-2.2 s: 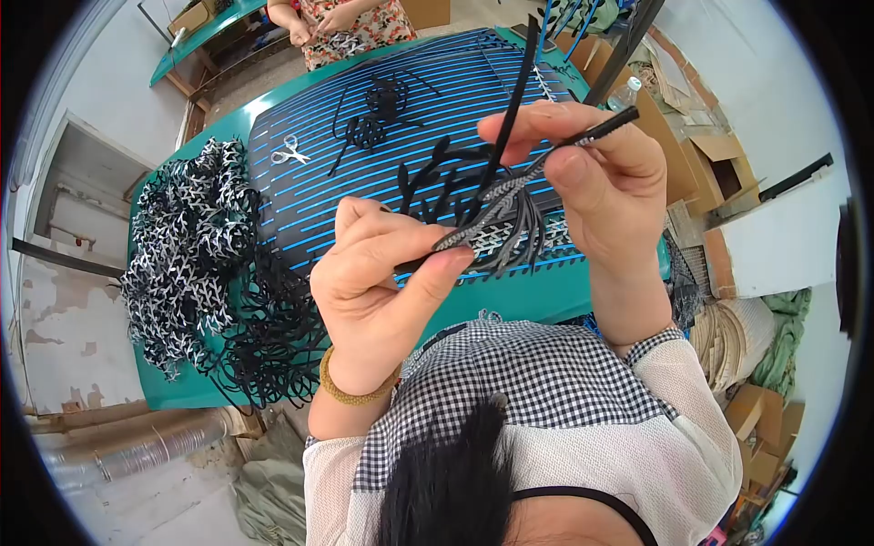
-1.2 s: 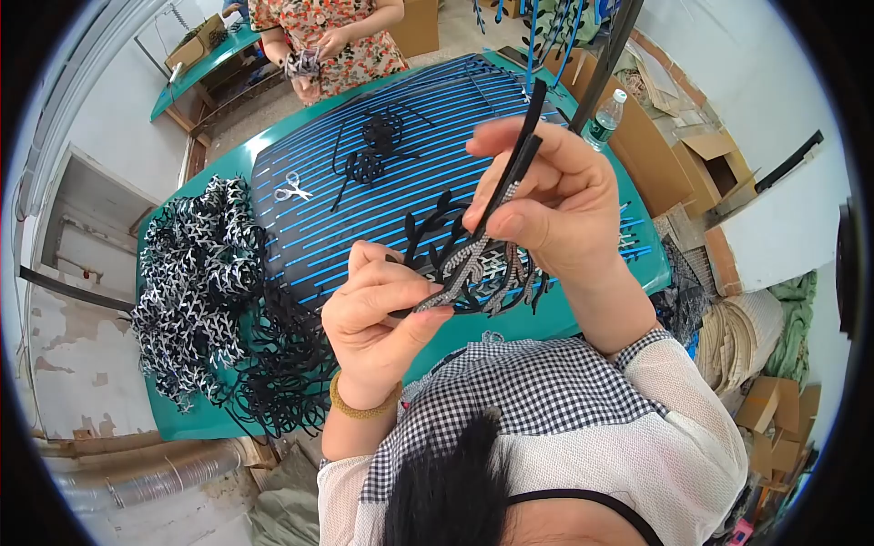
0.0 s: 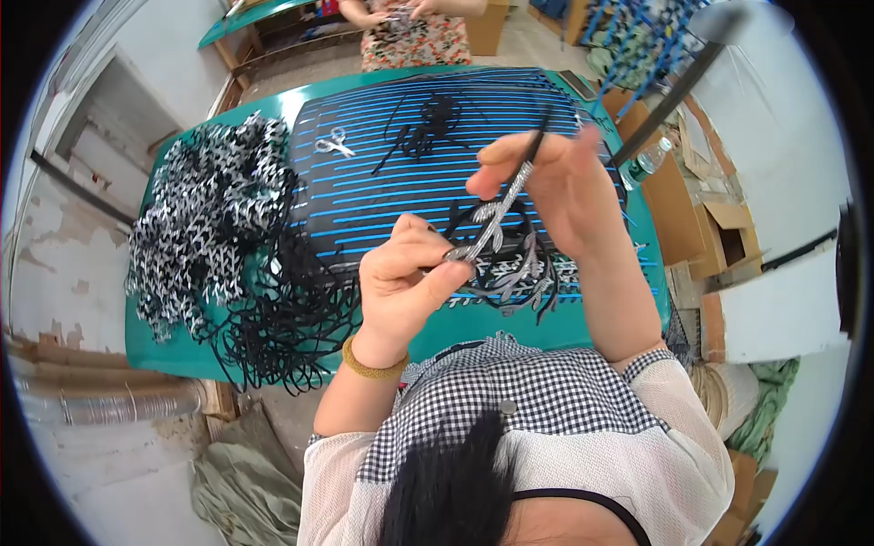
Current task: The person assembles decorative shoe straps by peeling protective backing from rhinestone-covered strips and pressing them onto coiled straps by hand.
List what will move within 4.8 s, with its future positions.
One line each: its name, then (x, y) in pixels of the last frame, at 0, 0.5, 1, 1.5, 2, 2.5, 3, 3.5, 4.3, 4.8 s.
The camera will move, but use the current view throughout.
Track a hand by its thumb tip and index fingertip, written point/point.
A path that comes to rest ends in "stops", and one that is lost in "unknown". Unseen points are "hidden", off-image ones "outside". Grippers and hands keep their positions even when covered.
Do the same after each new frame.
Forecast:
finished rhinestone leaf coiled strap: (503, 253) (377, 301) (150, 274) hidden hidden hidden hidden hidden hidden hidden
left hand: (467, 279)/(459, 268) (361, 305)/(350, 286) (148, 291)/(141, 289) (208, 292)/(204, 287) (218, 323)/(218, 319) (341, 349)/(337, 343) (311, 346)/(331, 339) (310, 341)/(337, 342) (309, 335)/(326, 323) (310, 336)/(330, 331)
right hand: (584, 126)/(492, 159) (370, 239)/(367, 253) (352, 213)/(349, 217) (379, 272)/(383, 270) (371, 338)/(356, 327) (375, 326)/(367, 311) (350, 285)/(354, 288) (365, 274)/(369, 274) (367, 289)/(368, 279) (333, 305)/(338, 308)

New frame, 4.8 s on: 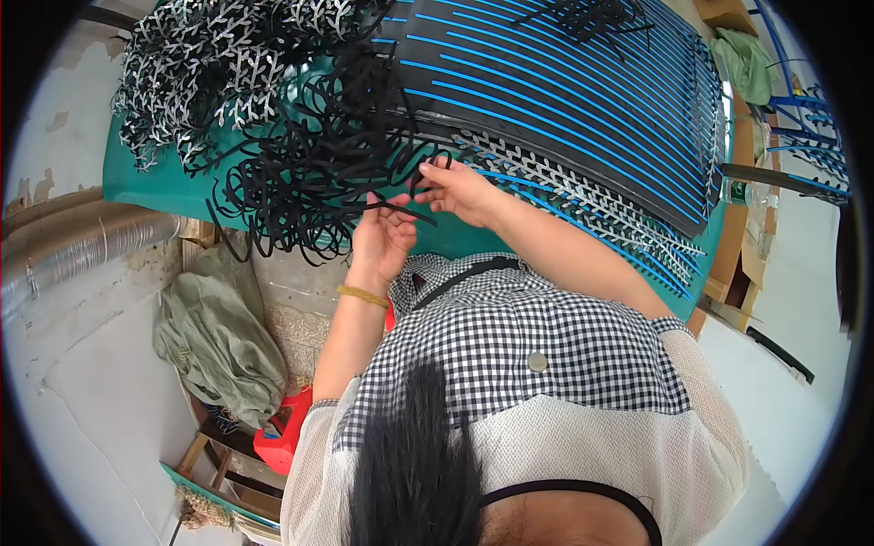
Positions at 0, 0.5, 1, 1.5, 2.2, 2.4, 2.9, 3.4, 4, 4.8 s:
black coiled strap: (430, 164) (439, 165) (428, 176) (562, 159) (593, 155) (597, 180) (607, 251) (653, 242) (655, 233) (633, 231)
black coiled strap: hidden hidden hidden (502, 122) (527, 102) (548, 156) (558, 187) (564, 209) (513, 191) (443, 180)
left hand: (367, 195)/(401, 197) (363, 192)/(403, 192) (362, 191)/(402, 199) (356, 176)/(377, 175) (435, 243)/(439, 236) (508, 246)/(519, 225) (618, 244)/(611, 227) (482, 239)/(485, 224) (494, 201)/(500, 195) (636, 197)/(631, 197)
right hand: (421, 166)/(424, 171) (437, 192)/(438, 204) (422, 173)/(421, 188) (589, 176)/(580, 181) (632, 155)/(612, 153) (627, 172)/(604, 174) (582, 278)/(595, 274) (679, 246)/(678, 238) (687, 234)/(682, 224) (622, 270)/(632, 257)

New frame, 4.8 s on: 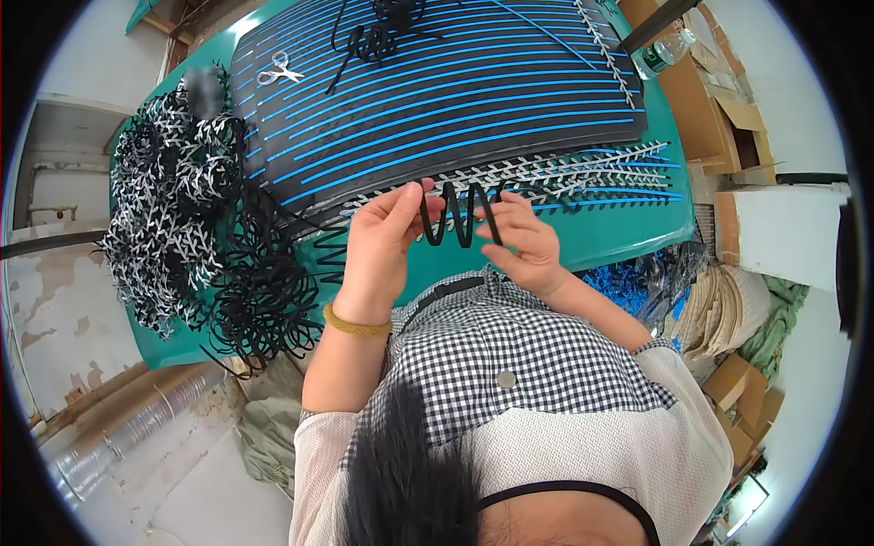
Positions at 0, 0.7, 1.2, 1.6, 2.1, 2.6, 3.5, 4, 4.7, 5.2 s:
black coiled strap: (457, 214) (274, 231) (279, 211) (398, 126) (505, 97) (595, 135) (585, 144) (590, 134) (598, 143) (602, 104)
rhinestone leaf strip: (546, 177) (435, 196) (437, 164) (454, 186) (550, 206) (588, 248) (589, 251) (591, 251) (585, 258) (580, 221)
blue backing strip: hidden hidden hidden hidden hidden (590, 262) (597, 257) (600, 267) (601, 235) (601, 214)
left hand: (417, 190)/(432, 186) (245, 268)/(259, 251) (254, 249)/(262, 235) (388, 187)/(382, 154) (490, 203)/(482, 168) (561, 268)/(580, 262) (567, 264)/(592, 260) (575, 267)/(598, 265) (571, 285)/(588, 280) (553, 241)/(542, 242)
right hand: (484, 253)/(480, 236) (413, 208)/(409, 198) (460, 194)/(459, 178) (498, 225)/(508, 216) (587, 258)/(610, 230) (623, 273)/(625, 252) (624, 268)/(630, 249) (626, 260)/(627, 249) (623, 272)/(625, 269) (632, 213)/(630, 205)

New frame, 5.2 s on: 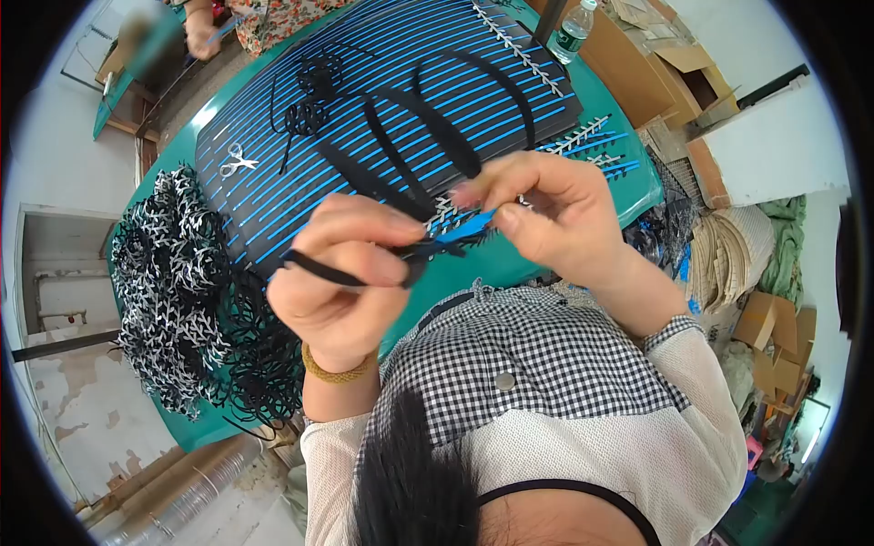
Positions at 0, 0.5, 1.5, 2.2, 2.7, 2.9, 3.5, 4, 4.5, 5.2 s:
black coiled strap: (417, 139) (196, 146) hidden hidden hidden hidden hidden hidden hidden hidden
rhinestone leaf strip: (451, 240) (425, 207) (646, 181) (476, 127) (463, 99) (428, 153) (514, 256) (567, 198) (514, 205) (513, 163)
blue backing strip: (467, 228) (528, 175) (596, 212) (502, 212) (509, 202) (512, 205) (610, 260) (597, 264) (530, 253) (501, 237)
left hand: (413, 269)/(389, 275) (164, 293)/(150, 307) unknown
right hand: (501, 215)/(493, 210) (615, 159)/(609, 158) (687, 218)/(679, 213) (500, 242)/(509, 228) (507, 209)/(506, 203) (512, 186)/(504, 191) (628, 262)/(625, 262) (649, 293)/(644, 293) (562, 267)/(562, 263) (494, 242)/(503, 231)

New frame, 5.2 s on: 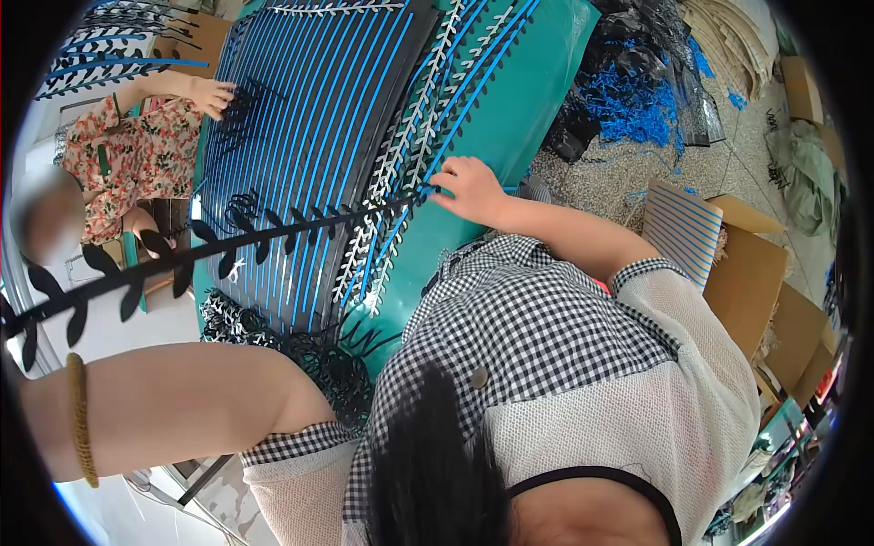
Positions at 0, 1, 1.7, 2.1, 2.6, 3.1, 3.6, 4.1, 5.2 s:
black coiled strap: hidden hidden hidden hidden hidden hidden hidden (45, 124) (71, 389)
rhinestone leaf strip: (239, 242) (257, 217) (264, 148) (244, 184) (245, 147) (316, 195) (432, 75) (460, 82) (403, 250)
blue backing strip: (440, 190) (477, 180) hidden hidden (471, 140) (538, 151) (582, 104) (634, 151) (554, 177)
right hand: (437, 200)/(437, 183) (487, 167)/(467, 134) (491, 153)/(476, 147) (476, 133)/(477, 129) (457, 132)/(455, 136) (502, 132)/(510, 140) (596, 105)/(599, 113) (649, 147)/(644, 149) (554, 186)/(552, 172)

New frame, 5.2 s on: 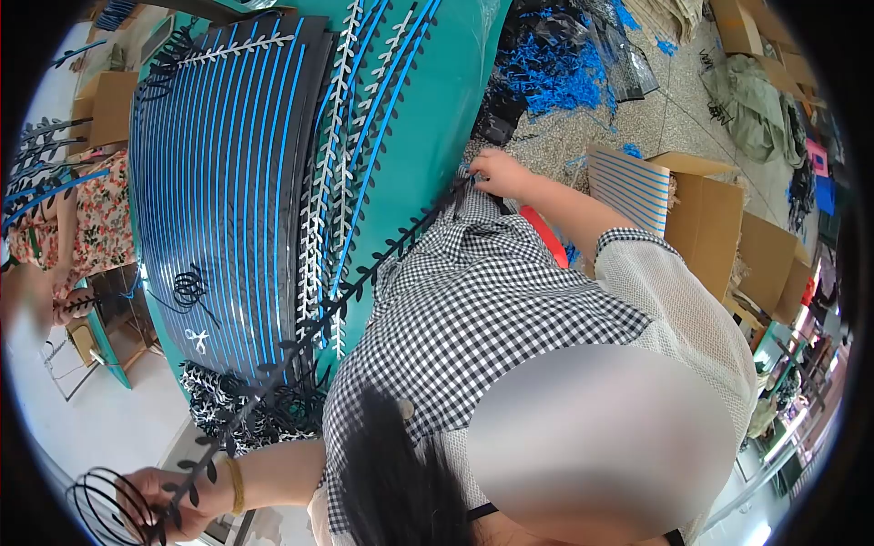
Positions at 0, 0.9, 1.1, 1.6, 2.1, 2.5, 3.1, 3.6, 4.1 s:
black coiled strap: (109, 505) (188, 443) (208, 444) (198, 436) (223, 198) (102, 374) (194, 334) (187, 356) (178, 340)
rhinestone leaf strip: (328, 314) (344, 300) (359, 293) (357, 296) (318, 275) (221, 347) (273, 364) (168, 345) (174, 349)
blue backing strip: (477, 177) (503, 136) (492, 128) (506, 110) outside hidden (81, 256) (71, 295) (95, 336)
left hand: (143, 534)/(145, 534) (219, 487)/(211, 482) (232, 488)/(221, 482) (219, 481)/(209, 470) (211, 262)/(192, 242) (117, 435)/(103, 426) (230, 352)/(222, 349) (226, 374)/(208, 363) (223, 362)/(214, 353)
right hand: (478, 186)/(474, 172) (484, 148)/(501, 143) (487, 142)/(486, 142) (482, 139)/(500, 139) (298, 98)/(317, 70) (343, 0)/outside (161, 295)/(148, 272) (166, 355)/(112, 302) (176, 362)/(166, 348)

